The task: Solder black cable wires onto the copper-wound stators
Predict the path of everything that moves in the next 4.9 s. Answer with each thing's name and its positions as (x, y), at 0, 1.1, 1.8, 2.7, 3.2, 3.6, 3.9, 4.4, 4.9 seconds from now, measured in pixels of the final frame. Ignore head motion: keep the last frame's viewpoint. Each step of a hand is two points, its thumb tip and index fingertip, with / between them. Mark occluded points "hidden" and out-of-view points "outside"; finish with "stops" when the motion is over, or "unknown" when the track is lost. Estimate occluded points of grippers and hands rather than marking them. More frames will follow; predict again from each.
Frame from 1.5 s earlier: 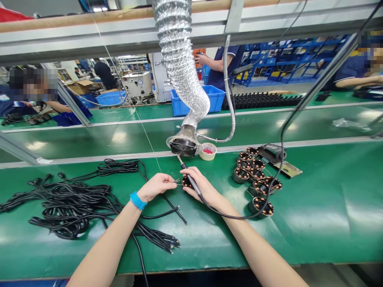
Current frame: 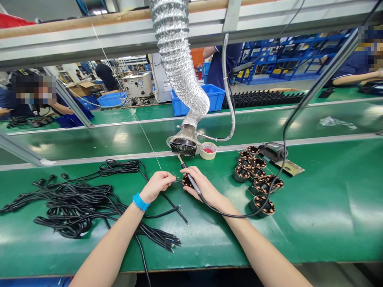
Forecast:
gray soldering iron: (193, 183) (249, 205) (263, 215) (199, 188) (201, 196) (201, 194) (202, 191) stops
copper-wound stator: (188, 181) (169, 160) (168, 157) stops
copper-wound stator: (263, 206) (263, 206) (270, 208) (198, 187) (206, 198) (207, 197) (206, 192) (200, 188) (197, 187)
left hand: (179, 176)/(173, 183) (161, 150)/(162, 152) (172, 199)/(170, 203) (186, 178)/(184, 181) (191, 187)/(184, 188) unknown
right hand: (187, 187)/(181, 171) (238, 200)/(238, 186) (258, 211)/(255, 196) (189, 194)/(191, 177) (192, 205)/(192, 181) (190, 204)/(191, 182) (194, 200)/(193, 181) (194, 195)/(193, 179) (193, 195)/(192, 179)

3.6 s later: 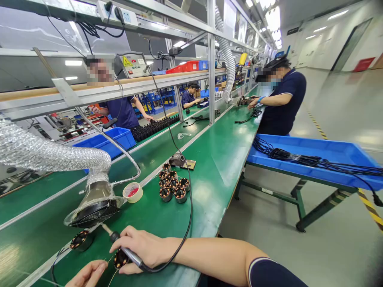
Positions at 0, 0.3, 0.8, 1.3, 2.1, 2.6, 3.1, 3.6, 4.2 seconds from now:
gray soldering iron: (129, 252) (126, 248) (126, 245) (125, 246) (123, 248) (124, 246) (123, 245) (124, 246) (125, 242)
copper-wound stator: (122, 258) (115, 255) (107, 258) (105, 259) (103, 262) (104, 259) (105, 259) (107, 258) (110, 255)
right hand: (120, 280)/(109, 252) (121, 270)/(109, 249) (120, 264)/(108, 246) (120, 265)/(106, 248) (116, 266)/(104, 249) (117, 266)/(106, 248) (117, 266)/(106, 249) (115, 267)/(106, 249) (117, 260)/(108, 244)

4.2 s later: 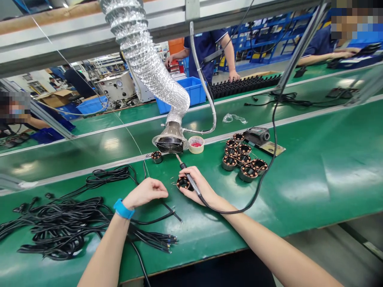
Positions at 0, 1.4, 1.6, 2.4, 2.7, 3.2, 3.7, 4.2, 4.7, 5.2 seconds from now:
gray soldering iron: (191, 181) hidden (178, 180) (182, 184) (183, 183) (199, 178) (203, 179) (203, 177) (205, 177) (198, 180)
copper-wound stator: (184, 183) hidden (172, 184) (178, 184) (180, 184) stops
black power cable: (106, 179) (84, 183) (87, 181) (100, 179) (100, 179) (104, 178) stops
thin solder wire: (124, 125) (124, 125) (124, 125) (118, 129) (120, 125) (112, 126) (114, 126) stops
left hand: (171, 196)/(168, 198) (166, 178)/(169, 174) (171, 185)/(171, 181) (174, 188)/(171, 191) (173, 184)/(171, 189) (170, 177)/(168, 181) stops

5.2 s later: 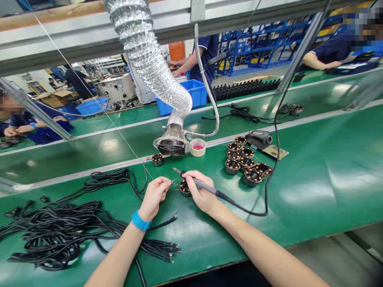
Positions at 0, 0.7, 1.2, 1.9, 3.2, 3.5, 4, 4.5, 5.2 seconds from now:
gray soldering iron: (202, 185) (182, 190) (186, 186) (203, 186) (213, 186) (207, 188) (183, 186) (180, 178) (198, 186)
black power cable: (104, 180) (116, 182) (105, 182) (105, 181) (104, 180) (103, 181) (95, 183) (87, 183) (98, 184)
thin solder wire: (116, 128) (132, 135) (122, 131) (121, 129) (119, 128) (118, 129) (119, 138) (109, 124) (117, 128)
left hand: (172, 180)/(170, 185) (177, 188)/(173, 190) (176, 184)/(170, 191) (175, 185)/(172, 192) (175, 184)/(171, 191) (175, 183)/(172, 190) (175, 183)/(173, 189) (173, 189)/(172, 188) (174, 188)/(171, 194)
right hand: (188, 178)/(182, 178) (177, 192)/(168, 181) (181, 186)/(173, 177) (189, 177)/(185, 176) (195, 179)/(189, 185) (191, 179)/(185, 181) (177, 183)/(170, 174) (169, 186)/(169, 176) (187, 180)/(182, 177)

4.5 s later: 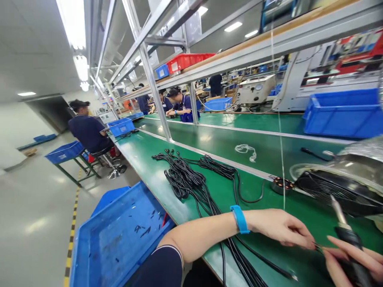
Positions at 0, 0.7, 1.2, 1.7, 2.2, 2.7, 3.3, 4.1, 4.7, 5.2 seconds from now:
gray soldering iron: (358, 259) outside outside outside outside outside (359, 281) (353, 276) outside outside
copper-wound stator: (281, 186) (281, 186) (281, 186) (281, 186) (281, 186) (281, 186) (281, 186) (281, 186) (281, 186) (288, 191)
copper-wound stator: (361, 286) (361, 286) (361, 286) (361, 286) (361, 286) (357, 283) (346, 275) (344, 272) (311, 218) (302, 206)
black power cable: (212, 165) (235, 175) (241, 176) (240, 176) (239, 176) (240, 176) (241, 177) (240, 176) (233, 176) (224, 173)
thin solder wire: (280, 132) (297, 139) (304, 142) (301, 141) (300, 142) (304, 140) (296, 138) (296, 138) hidden hidden
left hand: (318, 256)/(313, 250) (336, 262)/(310, 257) (350, 272)/(317, 264) (342, 266)/(315, 262) (339, 265)/(312, 261) (341, 263)/(312, 259) (333, 257)/(308, 249) (340, 261)/(315, 260) (298, 197)/(289, 201) (304, 217)/(298, 208)
right hand: (318, 247)/(319, 233) outside outside outside outside (369, 280)/(361, 258) (338, 276)/(337, 240) (344, 274)/(329, 243) outside outside

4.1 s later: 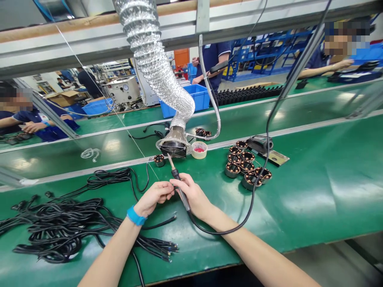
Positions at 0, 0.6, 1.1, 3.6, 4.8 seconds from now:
gray soldering iron: (181, 189) (192, 183) (195, 185) hidden (270, 201)
copper-wound stator: (159, 160) (159, 160) (161, 159) (90, 161) (90, 161)
copper-wound stator: (179, 190) (168, 171) (165, 166) hidden (144, 150)
black power cable: (104, 179) (110, 181) (105, 181) (114, 148) (114, 148)
black power cable: hidden hidden hidden (53, 215) (106, 189)
left hand: (176, 186)/(173, 194) (158, 163)/(158, 168) (169, 171)/(166, 167) (61, 215)/(78, 203) (148, 213)/(151, 213)
right hand: (180, 190)/(170, 181) (187, 181)/(183, 170) (192, 181)/(188, 171) unknown

